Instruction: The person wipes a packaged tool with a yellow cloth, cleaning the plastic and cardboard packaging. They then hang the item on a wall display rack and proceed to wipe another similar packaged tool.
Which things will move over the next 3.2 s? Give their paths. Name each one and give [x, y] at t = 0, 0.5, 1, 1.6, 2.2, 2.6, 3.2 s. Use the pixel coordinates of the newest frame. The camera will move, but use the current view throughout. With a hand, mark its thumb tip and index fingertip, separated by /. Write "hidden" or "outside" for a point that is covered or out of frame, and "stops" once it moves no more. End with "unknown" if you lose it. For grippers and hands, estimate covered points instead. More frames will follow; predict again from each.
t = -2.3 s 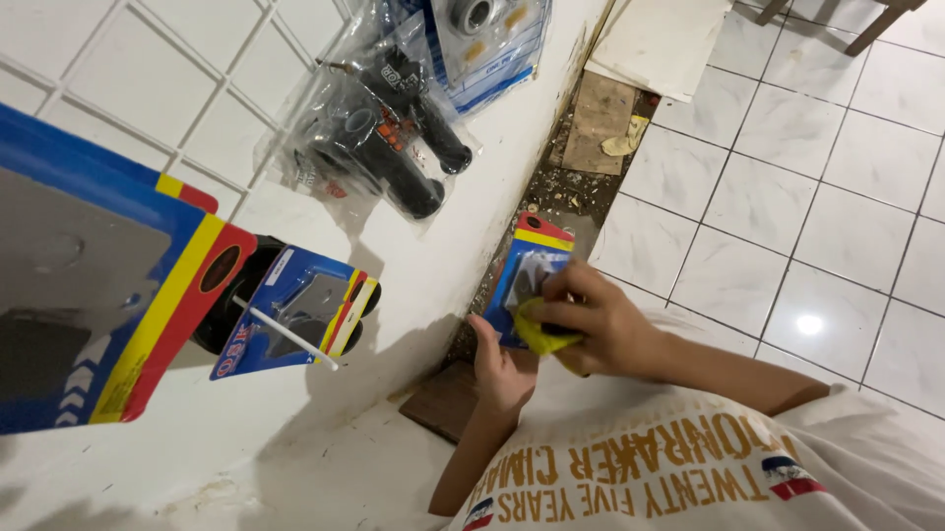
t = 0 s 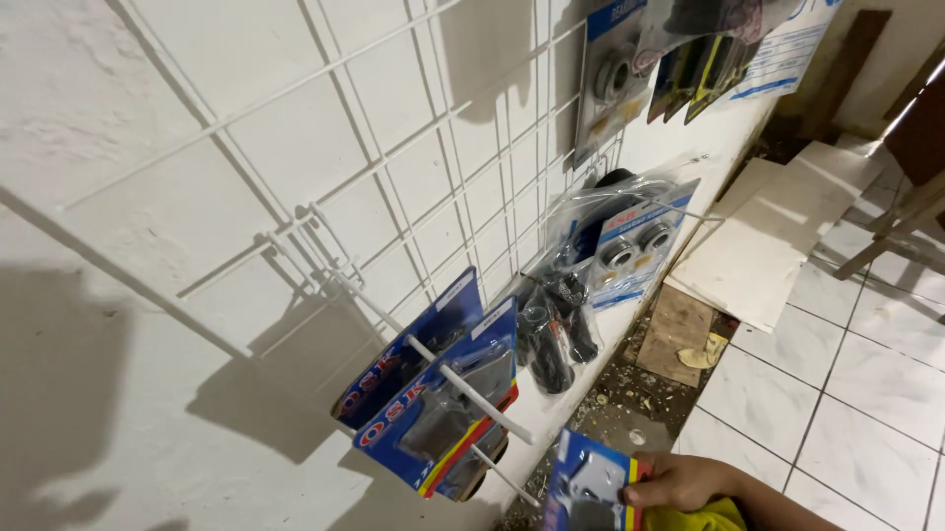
yellow cloth: [694, 518] [696, 528] outside outside outside outside outside
blue brake pad package: [594, 490] [575, 504] [560, 511] [554, 519] [546, 511] [536, 504] [512, 486]
right hand: [628, 496]/[610, 498] outside/[597, 529] [610, 525]/outside [598, 527]/outside [591, 512]/[575, 514] [583, 506]/[566, 507] [562, 491]/[552, 499]

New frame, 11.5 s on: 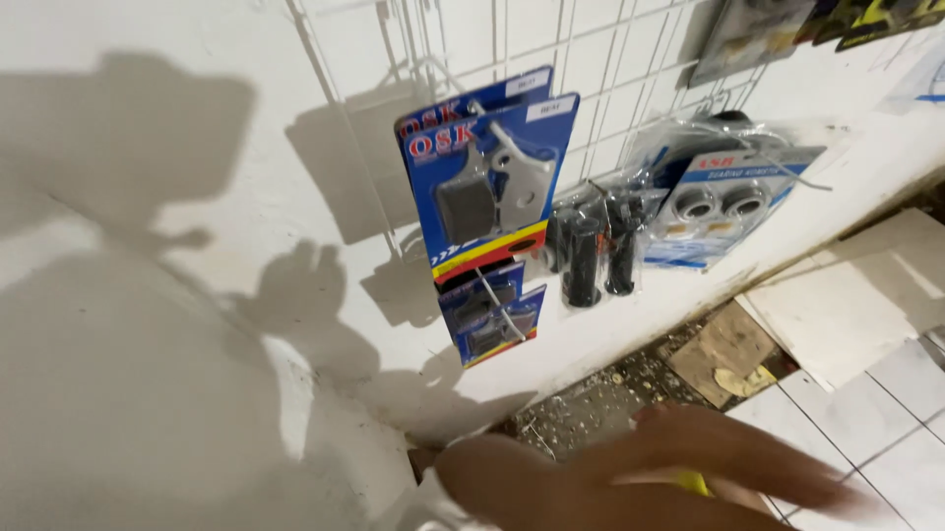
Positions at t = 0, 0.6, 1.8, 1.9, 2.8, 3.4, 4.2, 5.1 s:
yellow cloth: [688, 482] [658, 459] [656, 457] [658, 455] [663, 459] [661, 460] [663, 462] [720, 468]
blue brake pad package: [489, 187] [501, 189] [518, 205] [523, 210] [527, 218] [517, 205] [544, 237] [639, 364]
left hand: outside/[470, 506] [471, 318]/[440, 256] [513, 286]/[527, 255] [514, 291]/[528, 263] [520, 307]/[537, 275] [509, 276]/[494, 227] [520, 296]/[514, 245] [615, 404]/[610, 358]
right hand: [663, 409]/[643, 421] [653, 407]/[631, 419] [652, 409]/[631, 426] [654, 407]/[633, 422] [656, 408]/[636, 421] [652, 408]/[634, 422] [651, 404]/[629, 423] [720, 388]/[692, 391]

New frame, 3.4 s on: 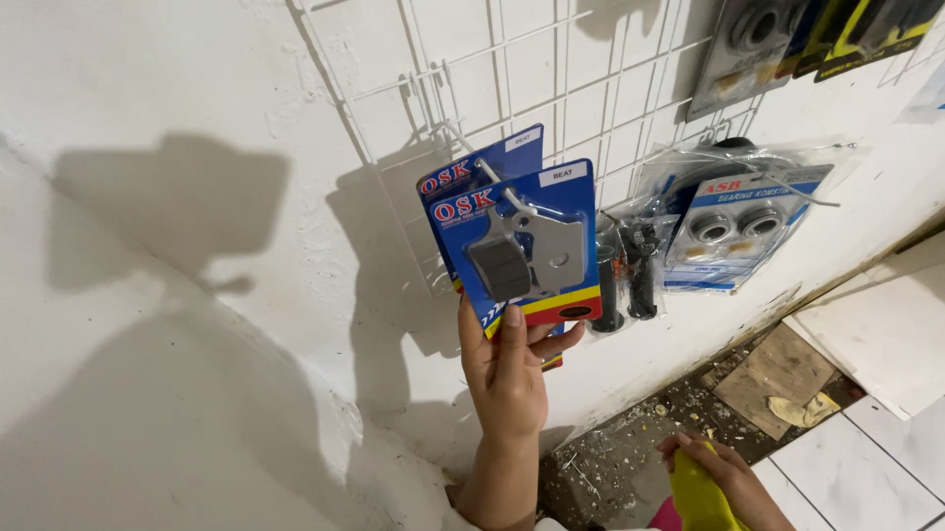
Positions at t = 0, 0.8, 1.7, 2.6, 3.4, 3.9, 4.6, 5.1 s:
yellow cloth: [700, 493] [701, 494] [760, 498] [736, 479] [714, 473] [724, 494] outside [722, 479]
blue brake pad package: [518, 248] [544, 275] [656, 391] [705, 454] [684, 441] [677, 446] [685, 442] [699, 440]
left hand: [511, 313]/[496, 269] [522, 331]/[514, 284] [634, 432]/[627, 386] [723, 516]/[721, 446] [712, 496]/[695, 424] [653, 452]/[704, 440] [661, 455]/[692, 422] [664, 458]/[715, 443]
right hand: [685, 437]/[668, 453] [682, 433]/[662, 454] [750, 413]/[722, 418] [724, 467]/[764, 462] [722, 489]/[742, 462] [742, 512]/[729, 468] outside/[704, 490] [715, 507]/[720, 480]

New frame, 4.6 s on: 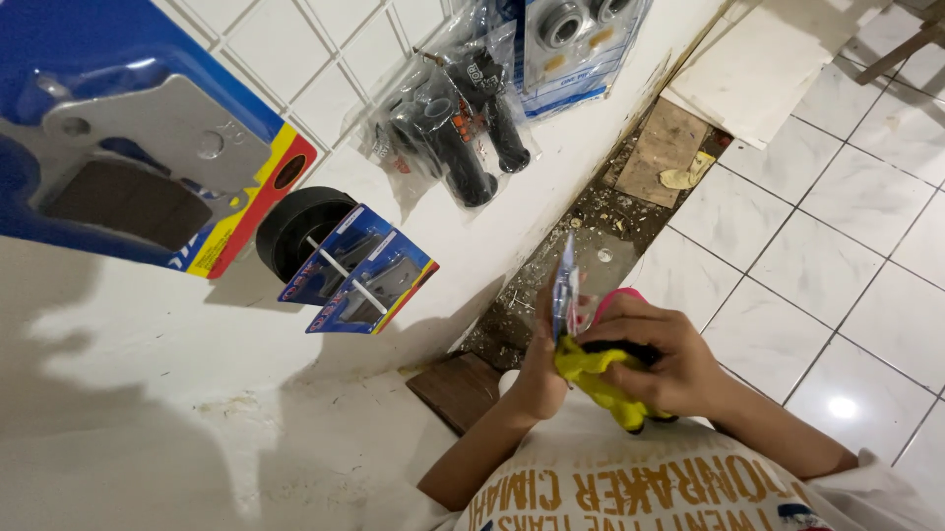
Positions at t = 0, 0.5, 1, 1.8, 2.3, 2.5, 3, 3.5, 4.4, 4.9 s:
yellow cloth: [602, 378] [599, 332] [604, 334] [609, 348] [620, 326] [605, 345] [609, 336] [605, 369] [602, 371] [606, 382]
blue brake pad package: [565, 295] [577, 289] [577, 308] [586, 312] [584, 322] [582, 313] [588, 307] [577, 299] [539, 309] [536, 313]
left hand: [543, 323]/[568, 271] [544, 326]/[593, 284] [542, 319]/[600, 304] [550, 325]/[604, 310] [556, 333]/[607, 310] [550, 322]/[603, 318] [568, 327]/[581, 259] [545, 319]/[585, 280] [512, 370]/[566, 275] [518, 380]/[556, 272]
right hand: [617, 372]/[588, 342] [598, 360]/[596, 337] [600, 353]/[598, 332] [608, 364]/[602, 344] [611, 340]/[611, 316] [604, 358]/[598, 335] [603, 351]/[602, 325] [598, 387]/[583, 364] [603, 381]/[585, 354] [609, 384]/[583, 345]

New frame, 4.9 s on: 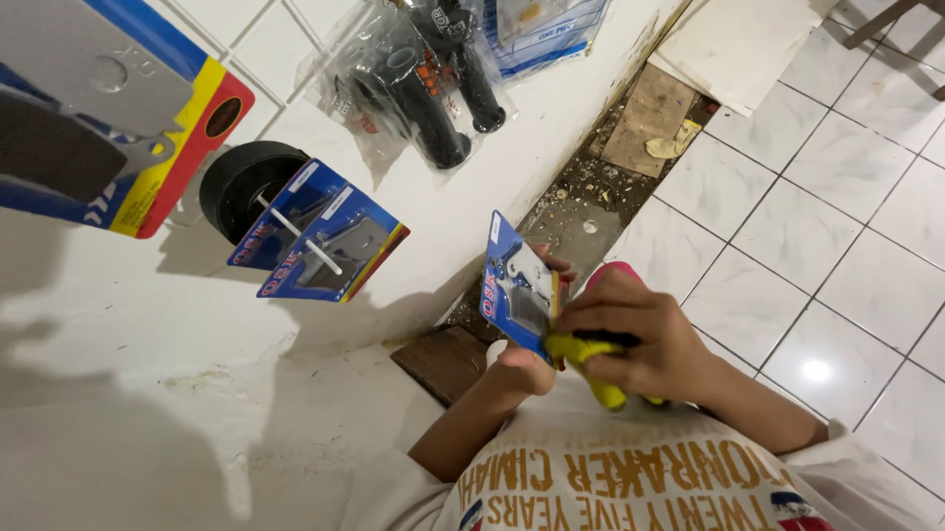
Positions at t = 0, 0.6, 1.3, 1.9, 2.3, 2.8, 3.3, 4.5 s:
yellow cloth: [591, 360] [591, 348] [591, 355] [588, 357] [598, 363] [602, 322] [586, 338] [602, 347]
blue brake pad package: [520, 291] [523, 291] [521, 294] [519, 299] [526, 292] [514, 294] [515, 291] [558, 289]
left hand: [500, 360]/[540, 248] [504, 366]/[538, 247] [499, 372]/[544, 247] [506, 383]/[542, 250] [517, 372]/[554, 254] [493, 363]/[545, 246] [503, 368]/[543, 242] [539, 351]/[587, 264]
right hand: [593, 363]/[568, 323] [583, 348]/[582, 299] [582, 356]/[600, 315] [585, 364]/[600, 324] [584, 360]/[599, 319] [587, 308]/[608, 279] [586, 345]/[602, 309] [598, 353]/[613, 318]

